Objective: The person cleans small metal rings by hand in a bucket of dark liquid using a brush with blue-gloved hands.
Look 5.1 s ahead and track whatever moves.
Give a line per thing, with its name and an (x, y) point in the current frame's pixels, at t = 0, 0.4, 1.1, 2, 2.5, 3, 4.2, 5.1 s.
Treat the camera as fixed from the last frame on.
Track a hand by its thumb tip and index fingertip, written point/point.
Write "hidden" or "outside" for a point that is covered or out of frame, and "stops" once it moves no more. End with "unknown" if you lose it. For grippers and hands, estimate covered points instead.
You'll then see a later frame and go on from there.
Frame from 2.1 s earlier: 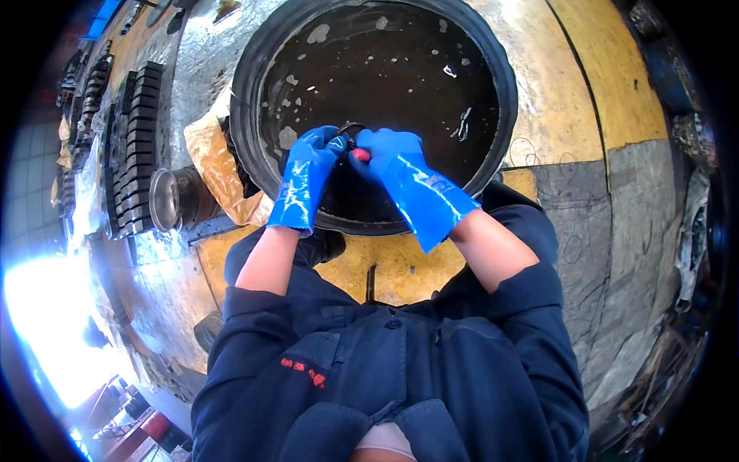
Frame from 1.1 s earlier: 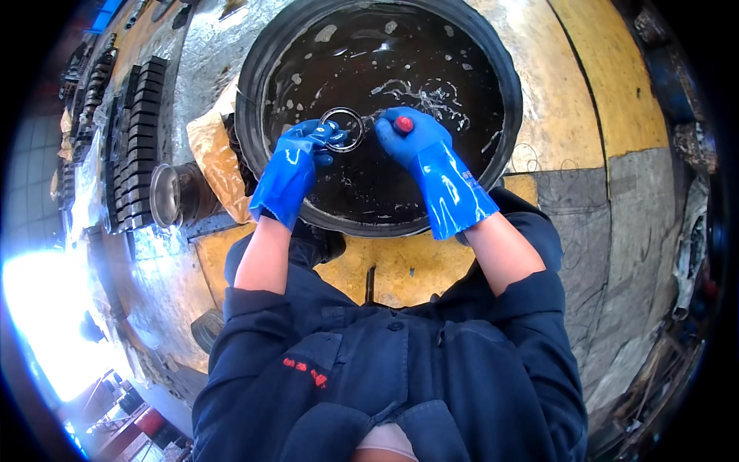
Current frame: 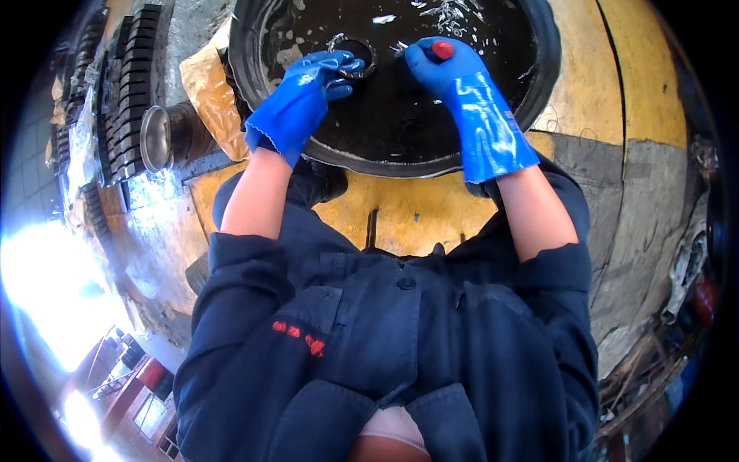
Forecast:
paintbrush with red-tipped black handle: (428, 52) (422, 54) (428, 62) (406, 63) (428, 56) (421, 57) (406, 69) (400, 72)
small dark metal ring: (353, 59) (355, 54) (346, 56) (369, 79) (363, 74) (366, 65) (366, 55) (376, 73)
left hand: (333, 59)/(349, 55) (339, 63)/(353, 53) (325, 57)/(341, 53) (355, 61)/(364, 66) (367, 79)/(368, 70) (364, 73)/(368, 63) (354, 61)/(351, 44) (370, 69)/(366, 57)
right hand: (399, 51)/(407, 50) (396, 53)/(399, 54) (413, 59)/(419, 65) (383, 66)/(378, 63) (411, 53)/(418, 60) (405, 45)/(409, 58) (404, 51)/(387, 63) (407, 75)/(414, 70)

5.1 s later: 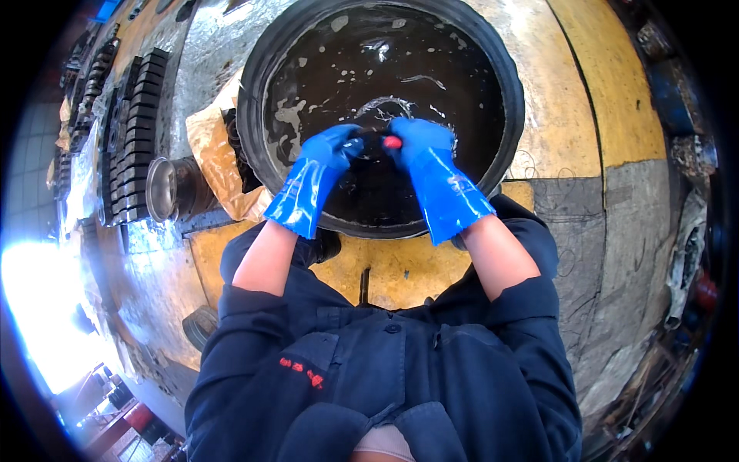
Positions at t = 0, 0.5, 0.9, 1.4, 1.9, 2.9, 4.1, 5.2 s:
paintbrush with red-tipped black handle: (386, 142) (395, 123) (392, 136) (386, 137) (421, 118) (437, 111) (438, 95) (436, 97)
small dark metal ring: (365, 143) (356, 125) (354, 125) (345, 124) (362, 121) hidden hidden hidden
left hand: (360, 141)/(356, 128) (348, 127)/(342, 122) (353, 131)/(351, 127) (344, 126)/(346, 128) (348, 136)/(351, 120) (200, 128)/(190, 124) (377, 195)/(376, 164) (376, 204)/(376, 200)
right hand: (392, 145)/(398, 139) (376, 124)/(378, 131) (373, 132)/(380, 137) (370, 129)/(372, 130) (420, 102)/(413, 110) (420, 98)/(419, 102) (419, 87)/(417, 102) (421, 93)/(422, 108)

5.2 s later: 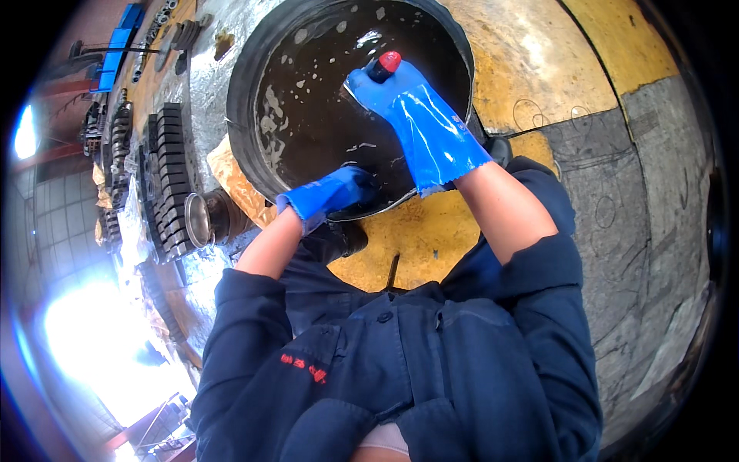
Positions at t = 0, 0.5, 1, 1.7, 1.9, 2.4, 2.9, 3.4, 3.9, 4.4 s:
paintbrush with red-tipped black handle: (374, 75) (349, 119) (363, 117) (353, 102) (361, 112) (353, 111) (353, 136) (367, 112) (374, 110) (351, 127)
small dark metal ring: hidden (313, 141) (326, 141) (325, 141) (329, 143) (332, 145) (315, 139) (318, 142) (314, 125) (333, 126)
left hand: (373, 191)/(374, 188) (289, 146)/(304, 140) (313, 137)/(322, 137) (314, 140)/(322, 134) (322, 138)/(330, 134) (326, 144)/(331, 132) (306, 143)/(314, 135) (302, 148)/(313, 141) (294, 129)/(307, 126) (300, 130)/(318, 135)
right hand: (355, 77)/(369, 90) (330, 122)/(342, 132) (345, 121)/(360, 129) (330, 103)/(331, 103) (342, 111)/(348, 115) (345, 100)/(349, 110) (337, 142)/(343, 142) (351, 113)/(357, 113) (353, 110)/(360, 117) (349, 133)/(358, 129)

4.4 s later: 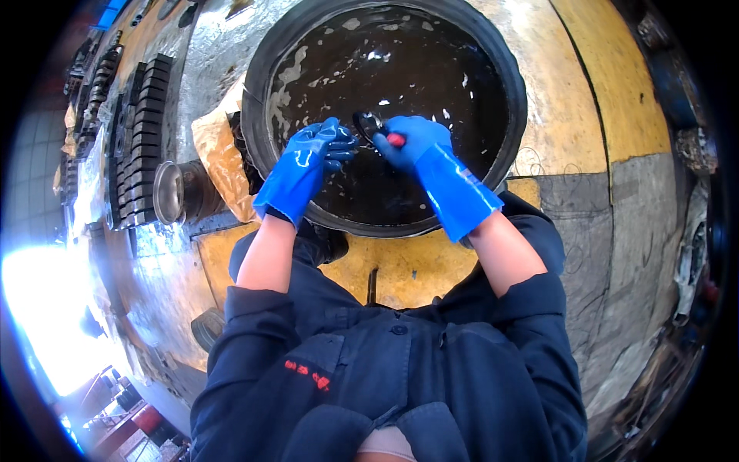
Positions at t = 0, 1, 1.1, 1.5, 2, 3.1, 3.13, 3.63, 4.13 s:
paintbrush with red-tipped black handle: (385, 135) (391, 132) (393, 131) (396, 127) (400, 134) (364, 157) (367, 152) (397, 121) (406, 125)
small dark metal ring: (366, 128) (355, 139) (355, 138) (352, 134) (349, 116) (337, 136) (339, 136) (349, 128) (339, 126)
left hand: (336, 123)/(349, 134) (350, 137)/(356, 137) (345, 134)/(352, 134) (347, 134)/(345, 127) (327, 118)/(338, 111) (341, 134)/(350, 133) (343, 133)/(351, 131) (344, 126)/(347, 123) (332, 123)/(335, 120)
right hand: (383, 141)/(389, 138) (377, 125)/(380, 123) (377, 122)/(378, 119) (378, 120)/(383, 121) (380, 124)/(384, 137) (351, 147)/(352, 143) (356, 141)/(357, 138) (377, 119)/(381, 120) (390, 124)/(396, 132)

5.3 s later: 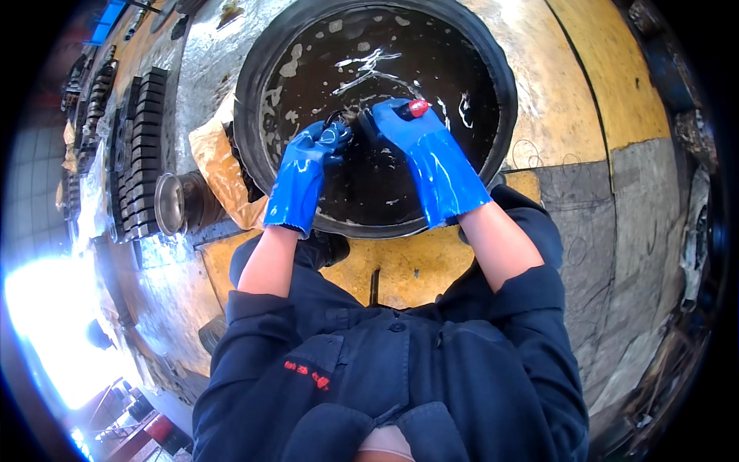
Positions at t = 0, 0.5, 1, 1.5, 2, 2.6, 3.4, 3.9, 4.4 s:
paintbrush with red-tipped black handle: (394, 115) (385, 137) (392, 128) (390, 136) (383, 132) (389, 128) (413, 113) (407, 115) (414, 106)
small dark metal ring: (342, 128) (348, 119) (363, 127) (361, 142) (349, 129) (354, 133) (332, 115) (250, 117) hidden
left hand: (337, 127)/(342, 126) (348, 136)/(347, 118) (335, 126)/(331, 105) (350, 148)/(350, 136) (340, 135)/(339, 130) (349, 138)/(347, 130) (322, 118)/(324, 114) (242, 127)/(245, 117) (204, 157)/(198, 154)
right hand: (378, 109)/(378, 118) (376, 119)/(379, 134) (371, 133)/(383, 141) (386, 140)/(398, 139) (367, 134)/(374, 144) (371, 132)/(380, 135) (390, 108)/(390, 113) (389, 109)/(390, 112) (393, 101)/(395, 104)

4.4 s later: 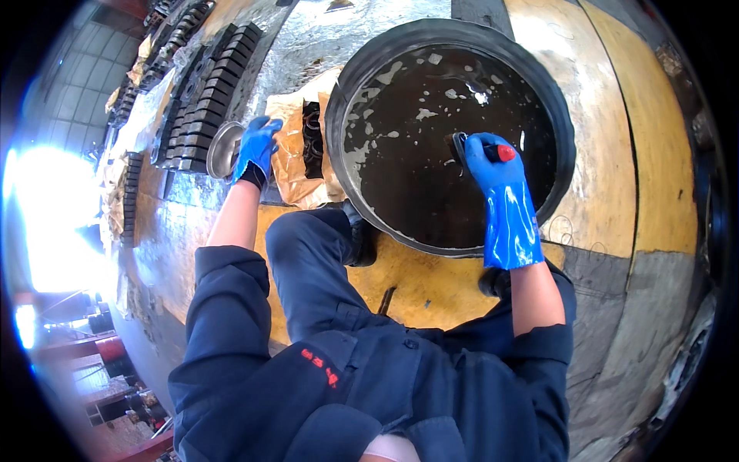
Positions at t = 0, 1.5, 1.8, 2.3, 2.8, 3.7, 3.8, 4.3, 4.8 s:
paintbrush with red-tipped black handle: (484, 150) (499, 128) (503, 128) (497, 131) (492, 134) (423, 173) (442, 164) (453, 160) (458, 164)
small coppery metal ring: hidden hidden hidden hidden hidden (399, 165) (408, 165) (413, 155) (411, 153)
left hand: (279, 122)/(273, 117) (424, 191)/(424, 178) (431, 200)/(437, 192) (448, 216)/(455, 204) (415, 202)/(427, 196) (402, 162)/(409, 158) (405, 160)/(410, 157) (413, 154)/(416, 150) (406, 151)/(409, 150)
right hand: (468, 139)/(468, 142) (492, 125)/(487, 131) (496, 124)/(494, 132) (499, 123)/(499, 141) (489, 121)/(491, 139) (416, 166)/(420, 164) (433, 157)/(437, 156) (440, 153)/(441, 152) (448, 164)/(455, 163)

